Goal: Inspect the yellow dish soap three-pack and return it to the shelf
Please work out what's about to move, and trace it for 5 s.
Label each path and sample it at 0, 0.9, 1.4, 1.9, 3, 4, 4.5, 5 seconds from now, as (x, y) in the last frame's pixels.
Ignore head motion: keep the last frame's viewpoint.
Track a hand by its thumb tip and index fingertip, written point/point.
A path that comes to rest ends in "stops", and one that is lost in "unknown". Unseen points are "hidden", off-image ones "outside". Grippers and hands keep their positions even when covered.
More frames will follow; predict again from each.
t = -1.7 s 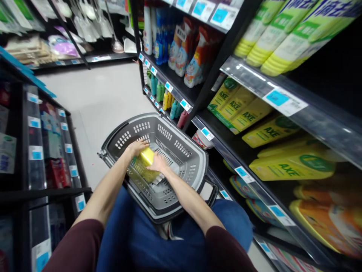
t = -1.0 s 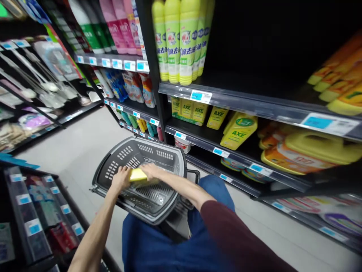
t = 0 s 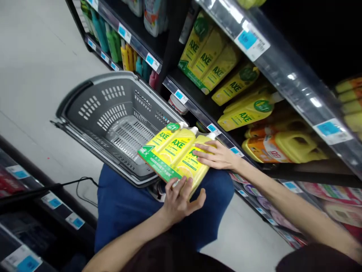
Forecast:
yellow dish soap three-pack: (176, 154) (191, 151) (206, 161) (202, 159) (219, 176) (223, 173) stops
left hand: (199, 191)/(206, 191) (229, 194)/(247, 192) (243, 222)/(252, 209) (234, 211)/(245, 209) (195, 183)/(190, 155) (190, 179)/(186, 154) (191, 183)/(187, 157) (189, 182)/(184, 156)
right hand: (207, 161)/(200, 163) (226, 156)/(219, 156) (241, 176)/(246, 175) (239, 160)/(226, 160) (255, 171)/(244, 165) (265, 169)/(258, 161) (262, 170)/(253, 164) (262, 169)/(253, 164)

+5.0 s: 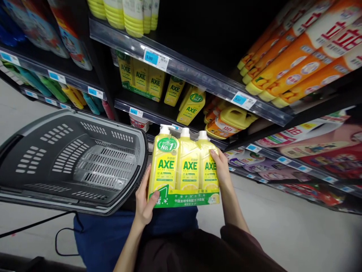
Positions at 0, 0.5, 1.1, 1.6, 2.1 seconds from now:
left hand: (157, 192)/(148, 169) (153, 189)/(145, 169) (152, 193)/(142, 171) stops

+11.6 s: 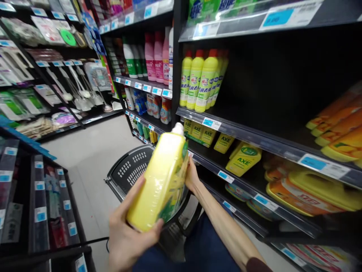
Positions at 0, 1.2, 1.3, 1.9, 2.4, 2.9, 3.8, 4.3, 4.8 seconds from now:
yellow dish soap three-pack: (161, 180) (148, 207) (145, 210) (139, 214) (140, 212) (139, 212) (123, 238) (132, 223) (137, 215)
left hand: (158, 215)/(141, 180) (116, 240)/(119, 221) (111, 244)/(115, 223) (102, 254)/(106, 234) (104, 251)/(110, 230) (104, 256)/(109, 236) unknown
right hand: (187, 155)/(176, 156) (161, 186)/(163, 183) (159, 187)/(160, 185) (153, 187)/(154, 188) (155, 187)/(156, 186) (155, 188)/(157, 183) (160, 236)/(159, 192) (158, 212)/(158, 183) (158, 183)/(156, 187)

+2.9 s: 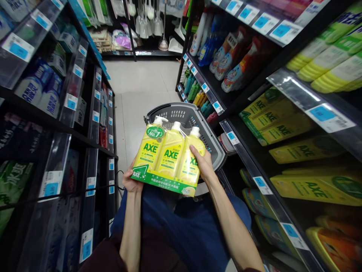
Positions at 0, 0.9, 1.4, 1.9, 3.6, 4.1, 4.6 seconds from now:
yellow dish soap three-pack: (169, 158) (160, 173) (164, 164) (172, 160) (254, 142) (278, 133) (272, 132)
right hand: (192, 148)/(192, 144) (186, 189)/(200, 155) (192, 170)/(201, 145) (195, 145)/(189, 148) unknown

